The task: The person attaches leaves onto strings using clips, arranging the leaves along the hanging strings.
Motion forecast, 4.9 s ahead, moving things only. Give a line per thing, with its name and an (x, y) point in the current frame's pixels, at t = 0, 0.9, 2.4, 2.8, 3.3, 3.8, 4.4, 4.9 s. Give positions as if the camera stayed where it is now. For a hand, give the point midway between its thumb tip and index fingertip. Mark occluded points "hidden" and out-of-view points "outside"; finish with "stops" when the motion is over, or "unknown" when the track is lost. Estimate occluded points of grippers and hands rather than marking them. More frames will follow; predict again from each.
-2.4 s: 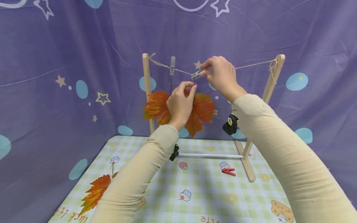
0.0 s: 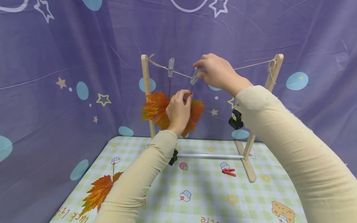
left hand: (188, 94) (183, 102) (151, 135) (145, 145) (137, 150) (129, 152) (116, 160) (110, 167)
right hand: (192, 71) (198, 66) (224, 120) (229, 136) (229, 148) (228, 160) (230, 165) (228, 168)

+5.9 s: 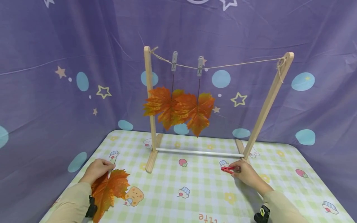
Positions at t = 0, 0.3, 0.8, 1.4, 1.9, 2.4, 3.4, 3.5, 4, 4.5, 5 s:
orange maple leaf: (109, 189) (110, 188) (115, 181) (129, 166) (141, 164) (153, 163) (178, 160) (181, 160) (195, 158) (207, 151) (215, 142)
left hand: (109, 167) (108, 167) (112, 158) (116, 142) (125, 140) (139, 140) (167, 136) (170, 135) (184, 132) (196, 125) (209, 117)

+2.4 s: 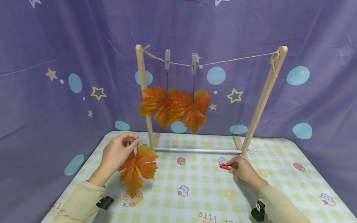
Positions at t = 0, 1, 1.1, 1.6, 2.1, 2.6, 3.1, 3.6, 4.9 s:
orange maple leaf: (137, 166) (164, 160) (168, 159) (183, 156) (197, 149) (207, 140) (214, 129) (218, 120) (222, 108)
red clothespin: (226, 166) (226, 166) (226, 166) (226, 166) (226, 166) (226, 166) (227, 165) (234, 160) (245, 116)
left hand: (135, 140) (163, 135) (166, 134) (180, 130) (192, 123) (205, 114) (213, 104) (216, 92) (218, 81)
right hand: (224, 168) (225, 169) (225, 169) (225, 169) (225, 169) (225, 169) (225, 167) (231, 159) (244, 114)

